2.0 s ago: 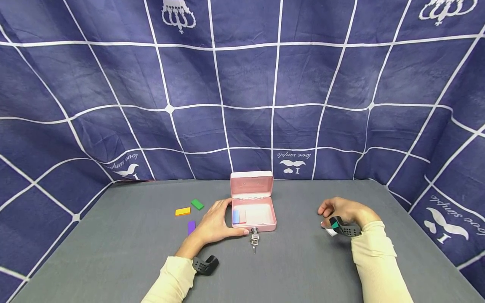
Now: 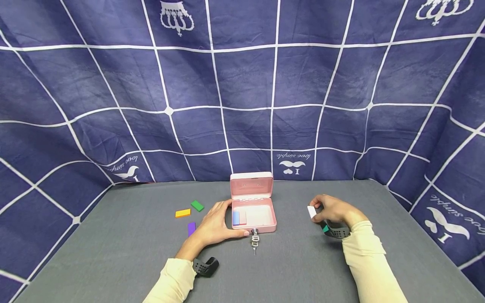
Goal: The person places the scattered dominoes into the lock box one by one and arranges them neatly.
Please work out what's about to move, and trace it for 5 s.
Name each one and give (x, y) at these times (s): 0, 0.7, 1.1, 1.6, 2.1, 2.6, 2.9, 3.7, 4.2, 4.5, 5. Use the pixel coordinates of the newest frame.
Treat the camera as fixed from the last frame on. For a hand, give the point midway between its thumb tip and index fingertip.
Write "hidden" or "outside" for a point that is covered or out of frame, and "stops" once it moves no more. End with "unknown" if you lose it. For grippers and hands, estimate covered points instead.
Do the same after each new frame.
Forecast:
white domino: (312, 211) (310, 210) (308, 209) (305, 205) (301, 200) (296, 196) (293, 194) (280, 191) (266, 202) (260, 207) (256, 210)
right hand: (312, 219) (309, 218) (303, 215) (301, 210) (297, 204) (291, 200) (288, 197) (275, 194) (263, 205) (258, 210) (250, 212)

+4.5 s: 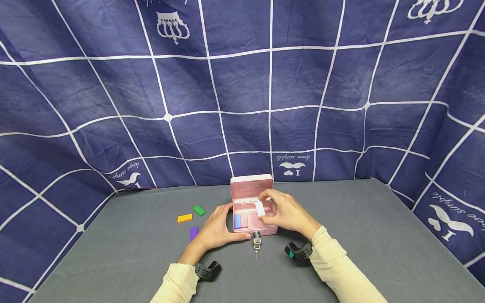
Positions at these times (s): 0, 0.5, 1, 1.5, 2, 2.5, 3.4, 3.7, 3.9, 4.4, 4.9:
white domino: (260, 209) (256, 212) (253, 216) (251, 218) (249, 216) (250, 217) (250, 222) stops
right hand: (258, 212) (250, 215) (247, 219) (246, 223) (249, 220) (250, 218) (249, 225) (249, 224) (248, 225) (246, 221) (249, 217)

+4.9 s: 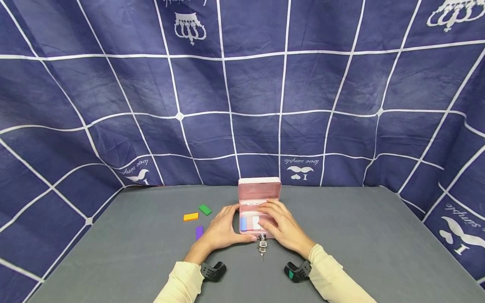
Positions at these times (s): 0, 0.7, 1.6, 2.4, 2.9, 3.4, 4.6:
left hand: (245, 224) (246, 224) (246, 223) (241, 223) (220, 208) (202, 205) (200, 210)
right hand: (256, 219) (267, 213) (268, 217) stops

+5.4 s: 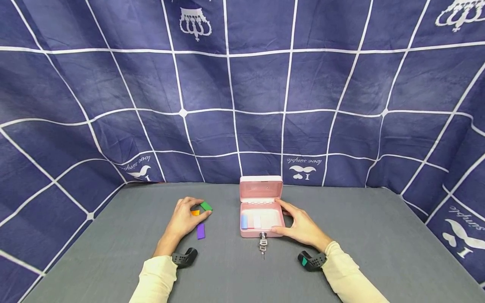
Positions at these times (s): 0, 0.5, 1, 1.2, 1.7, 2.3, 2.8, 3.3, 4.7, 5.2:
green domino: (206, 206) (207, 205) (205, 200) (206, 199) (211, 195) (217, 192) (226, 192) (236, 193) (267, 203) (273, 209)
left hand: (202, 209) (203, 208) (202, 203) (203, 202) (208, 198) (214, 195) (224, 194) (234, 197) (265, 208) (271, 213)

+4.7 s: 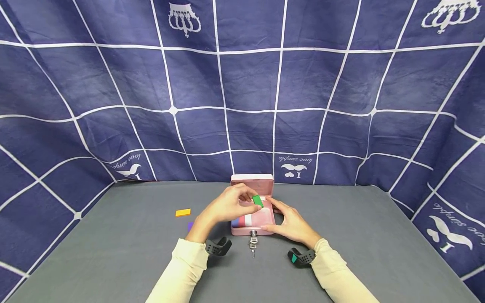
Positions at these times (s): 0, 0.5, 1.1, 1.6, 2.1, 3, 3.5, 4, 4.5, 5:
green domino: (258, 201) (264, 207) (269, 215) stops
left hand: (255, 206) (262, 211) (266, 218) (268, 220) (269, 221) (269, 222) (265, 217) (266, 219) (265, 218) (264, 214)

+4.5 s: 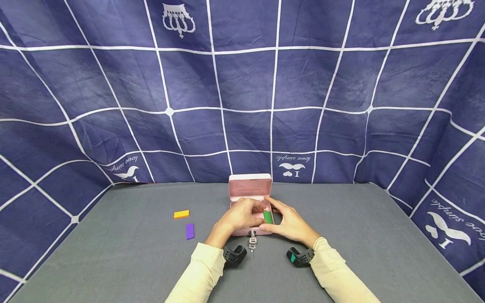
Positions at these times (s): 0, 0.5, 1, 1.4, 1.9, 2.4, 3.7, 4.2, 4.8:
left hand: (264, 218) (262, 214) (261, 210) (255, 207) (246, 206) (237, 201) (206, 193) (195, 194) (183, 202)

